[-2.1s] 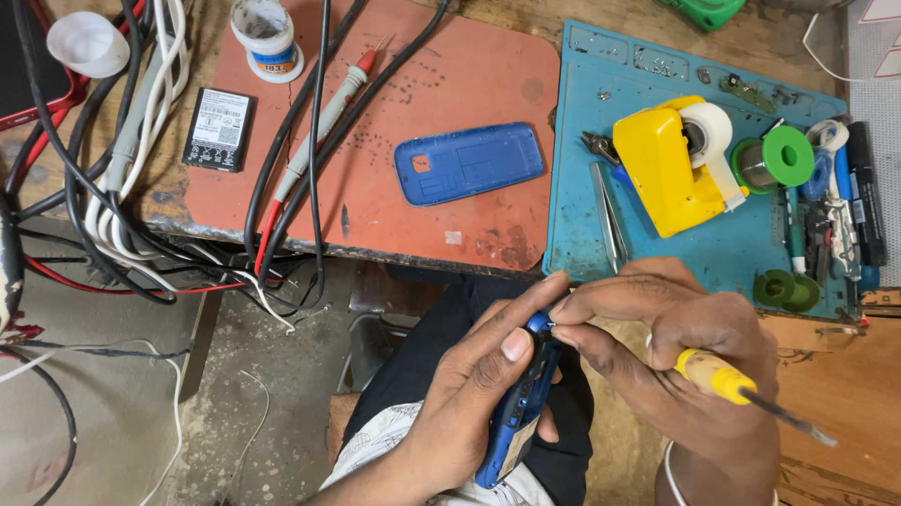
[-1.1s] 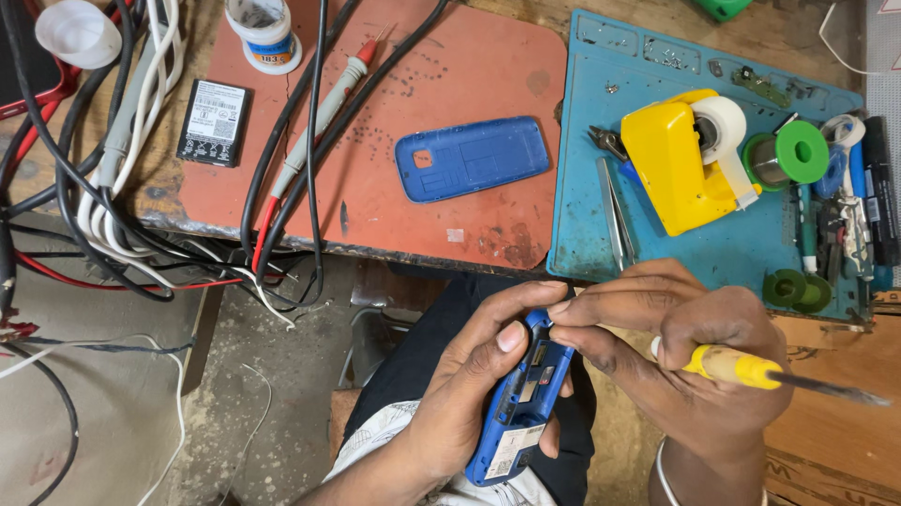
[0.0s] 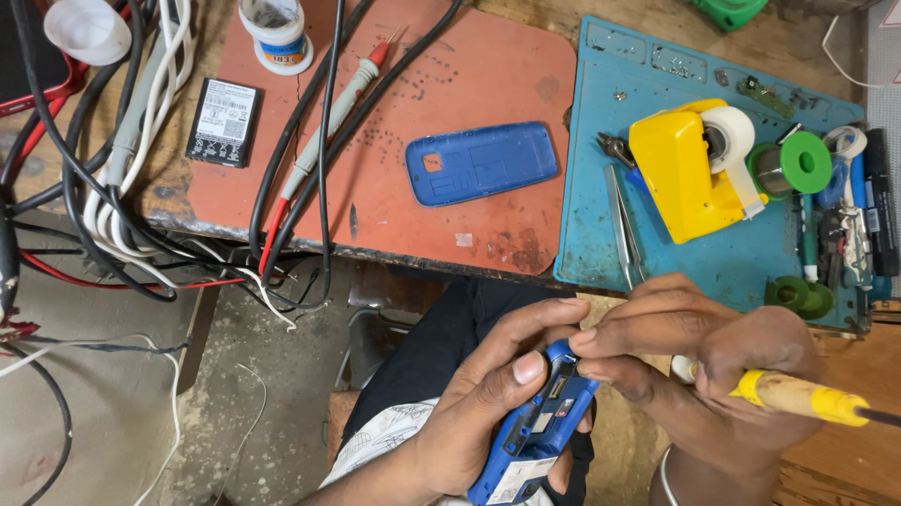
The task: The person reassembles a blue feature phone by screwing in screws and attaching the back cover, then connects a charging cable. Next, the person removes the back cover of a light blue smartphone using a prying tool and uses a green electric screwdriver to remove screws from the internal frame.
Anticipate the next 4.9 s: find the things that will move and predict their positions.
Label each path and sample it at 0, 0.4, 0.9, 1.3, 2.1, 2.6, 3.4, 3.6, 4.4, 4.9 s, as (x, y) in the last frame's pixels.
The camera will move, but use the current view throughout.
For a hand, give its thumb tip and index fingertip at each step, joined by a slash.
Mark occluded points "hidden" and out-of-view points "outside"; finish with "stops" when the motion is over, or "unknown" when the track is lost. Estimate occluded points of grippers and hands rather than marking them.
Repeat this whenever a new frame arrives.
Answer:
blue feature phone: (538, 426) (541, 424) (537, 419) (537, 419) (518, 398) (498, 369) (498, 369) (498, 369) (473, 365) (471, 364)
yellow screwdriver: (795, 396) (754, 432) (740, 433) (738, 419) (721, 268) (648, 225) (641, 308) (636, 304) (613, 317) (607, 320)
left hand: (527, 359)/(578, 308) (536, 359)/(578, 296) (529, 347)/(561, 280) (528, 343)/(562, 277) (498, 325)/(547, 310) (474, 295)/(514, 278) (475, 294)/(515, 279) (473, 293)/(518, 274) (491, 360)/(520, 287) (489, 361)/(519, 285)
right hand: (602, 366)/(698, 353) (587, 363)/(686, 383) (587, 355)/(683, 369) (590, 364)/(663, 363) (716, 293)/(750, 260) (608, 235)/(751, 217) (572, 304)/(755, 336) (569, 298)/(756, 331) (615, 327)/(656, 294) (610, 308)/(636, 284)

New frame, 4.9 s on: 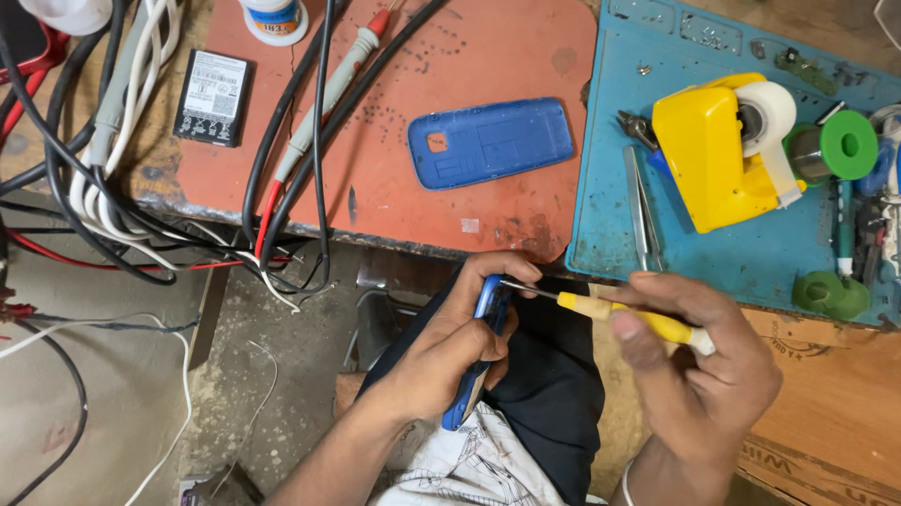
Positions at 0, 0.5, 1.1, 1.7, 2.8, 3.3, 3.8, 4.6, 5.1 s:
blue feature phone: (476, 353) (476, 354) (477, 375) (427, 335) (190, 84) (460, 289) (493, 281) (381, 246) (436, 287)
yellow screwdriver: (619, 315) (613, 311) outside (802, 214) stops
black phone battery with white label: (214, 97) (214, 97) (214, 97) (214, 97) (231, 109) (544, 341) (486, 330) hidden hidden
blue phone back cover: (491, 143) (491, 143) (491, 143) (491, 143) (491, 143) (491, 143) (491, 143) (445, 254) (487, 309)
left hand: (495, 350)/(528, 273) (490, 349)/(524, 273) (477, 364)/(519, 269) (371, 320)/(360, 283) (234, 118)/(137, 61) (471, 335)/(502, 292) (460, 259)/(513, 257) (440, 276)/(415, 215) (468, 328)/(497, 249)
right hand: (623, 300)/(652, 274) (611, 309)/(647, 273) (830, 320)/(845, 286) (859, 251)/(893, 238) (639, 288)/(668, 286) (543, 356)/(584, 303) (473, 350)/(505, 301) (478, 301)/(496, 264) (498, 324)/(538, 245)

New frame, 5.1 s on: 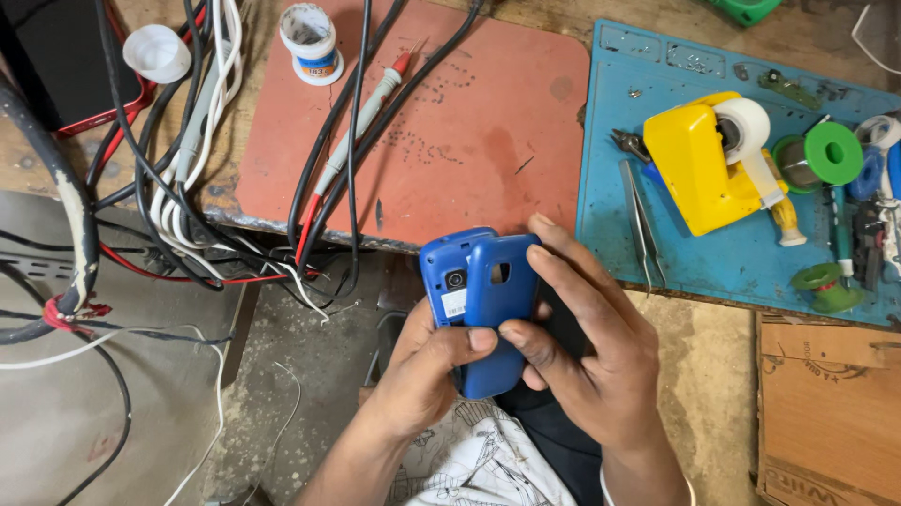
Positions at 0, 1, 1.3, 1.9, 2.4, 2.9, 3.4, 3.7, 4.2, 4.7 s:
blue feature phone: (452, 292) (517, 354) (518, 357) (382, 333) (388, 335) (417, 401) (335, 305) (341, 305) (327, 300) (313, 298)
blue phone back cover: (498, 309) (518, 361) (518, 364) (383, 334) (388, 336) (418, 402) (338, 305) (342, 306) (330, 300) (314, 298)
white charging cable: (300, 287) (300, 287) (300, 287) (300, 287) (310, 392) (388, 370) (436, 385) (444, 380) (443, 363) (439, 357)
left hand: (481, 330)/(508, 258) (507, 400)/(561, 345) (516, 404)/(557, 366) (398, 338)/(380, 309) (411, 333)/(417, 292) (438, 422)/(459, 380) (284, 260)/(338, 246) (293, 262)/(348, 245) (287, 269)/(340, 232) (263, 275)/(323, 229)
right hand: (509, 326)/(545, 251) (558, 343)/(544, 295) (553, 343)/(544, 303) (548, 369)/(548, 306) (474, 362)/(473, 350) (508, 328)/(499, 309) (422, 380)/(442, 348) (430, 377)/(450, 340) (451, 360)/(450, 351) (452, 363)/(455, 333)

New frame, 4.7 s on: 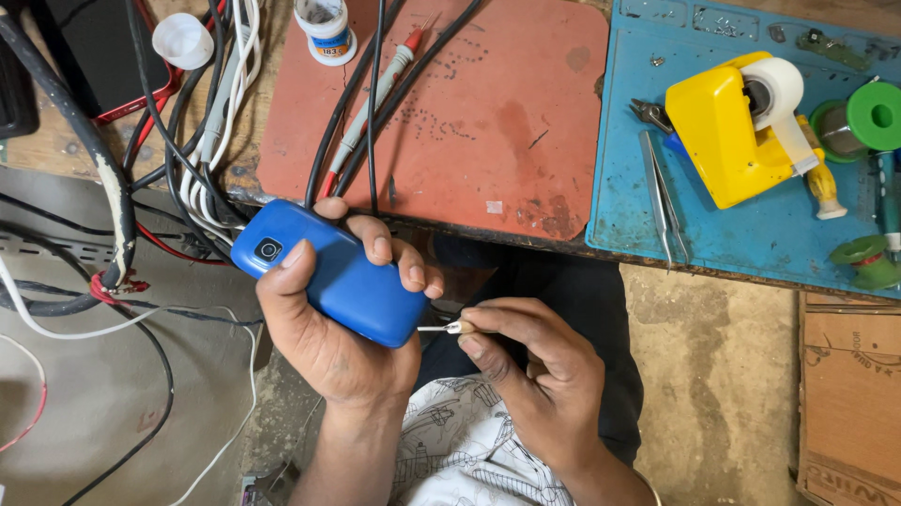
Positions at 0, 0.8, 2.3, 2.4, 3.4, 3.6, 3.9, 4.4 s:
blue feature phone: (329, 273) (313, 287) (246, 49) stops
blue phone back cover: (332, 274) (316, 289) hidden hidden hidden hidden hidden hidden
white charging cable: (450, 329) (437, 325) (305, 271) stops
yellow tape dispenser: (734, 129) (734, 129) (734, 129) (734, 129) (803, 95) outside outside outside
left hand: (284, 253)/(341, 209) (263, 289)/(335, 244) unknown
right hand: (469, 342)/(472, 313) (448, 344)/(455, 317) (475, 361)/(488, 347) (473, 368)/(488, 355) (726, 157)/(888, 84) (875, 70)/outside (854, 51)/outside (567, 143)/(608, 62)

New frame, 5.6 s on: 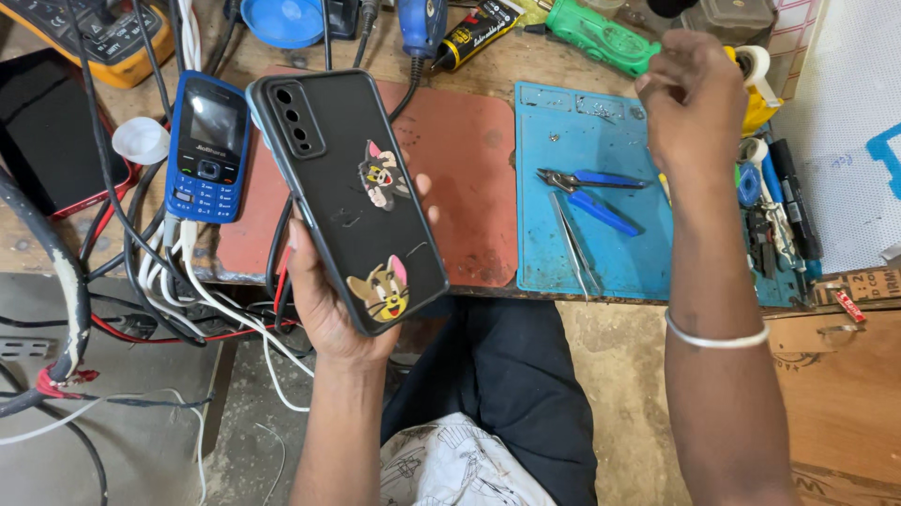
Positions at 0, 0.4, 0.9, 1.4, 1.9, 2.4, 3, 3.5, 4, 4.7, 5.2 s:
black cartoon phone case: (351, 200) (428, 189) (515, 143) (768, 66) (763, 109) stops
light blue smartphone: (348, 200) (395, 192) (383, 206) (429, 201) (480, 206) (477, 229) (466, 224) (460, 229) (355, 275) (413, 247) (432, 243)
left hand: (292, 225)/(342, 157) (397, 222)/(363, 141) (340, 221)/(368, 156) (374, 193)/(436, 153) (478, 227)/(418, 137) (469, 232)/(486, 163) (400, 208)/(481, 159) (390, 211)/(476, 163) (300, 274)/(339, 205) (377, 264)/(424, 248) (408, 241)/(452, 223)
right hand: (635, 77)/(660, 32) (447, 280)/(522, 190) (515, 270)/(561, 192) (757, 100)/(834, 59) (544, 297)/(538, 266) (468, 353)/(497, 316) (513, 329)/(530, 308) (515, 386)/(536, 330) (709, 305)/(723, 312) (754, 275)/(783, 275) (756, 262)/(778, 251)

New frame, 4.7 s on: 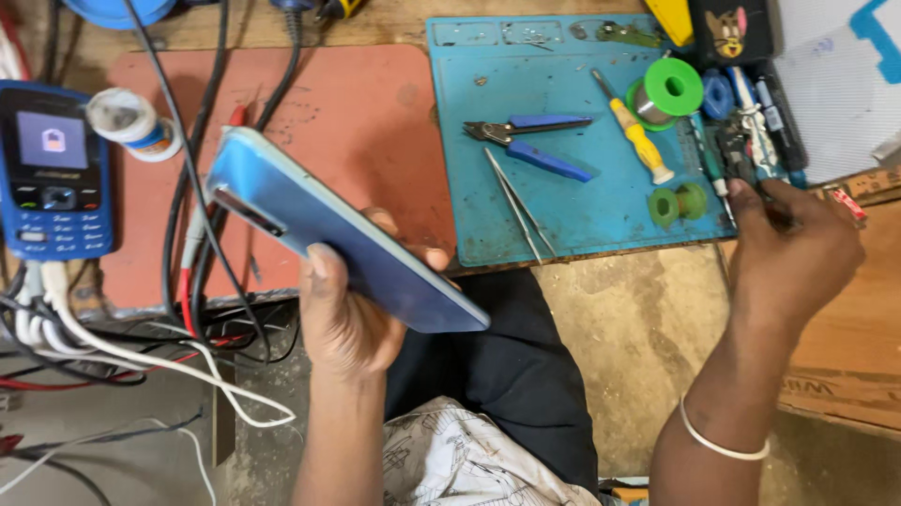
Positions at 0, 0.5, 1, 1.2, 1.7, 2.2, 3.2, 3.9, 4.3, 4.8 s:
light blue smartphone: (349, 236) (365, 229) (326, 124) (326, 128) (329, 129) (326, 131) (361, 141) (407, 205) (399, 199) (403, 192)
small metal prying blade: hidden hidden (737, 162) (500, 192) (444, 183) (445, 197) (502, 221) (518, 245) (519, 247) (509, 254)
left hand: (311, 262)/(364, 234) (332, 233)/(387, 202) (329, 123)/(320, 83) (335, 125)/(321, 87) (338, 127)/(322, 88) (336, 129)/(324, 94) (335, 140)/(321, 101) (481, 240)/(457, 211) (492, 215)/(452, 215) (474, 229)/(454, 210)
right hand: (739, 193)/(771, 188) (740, 178)/(763, 162) (741, 186)/(747, 172) (526, 215)/(540, 183) (458, 208)/(482, 180) (461, 213)/(476, 197) (479, 237)/(506, 210) (510, 249)/(535, 221) (534, 251)/(547, 234) (511, 271)/(533, 253)

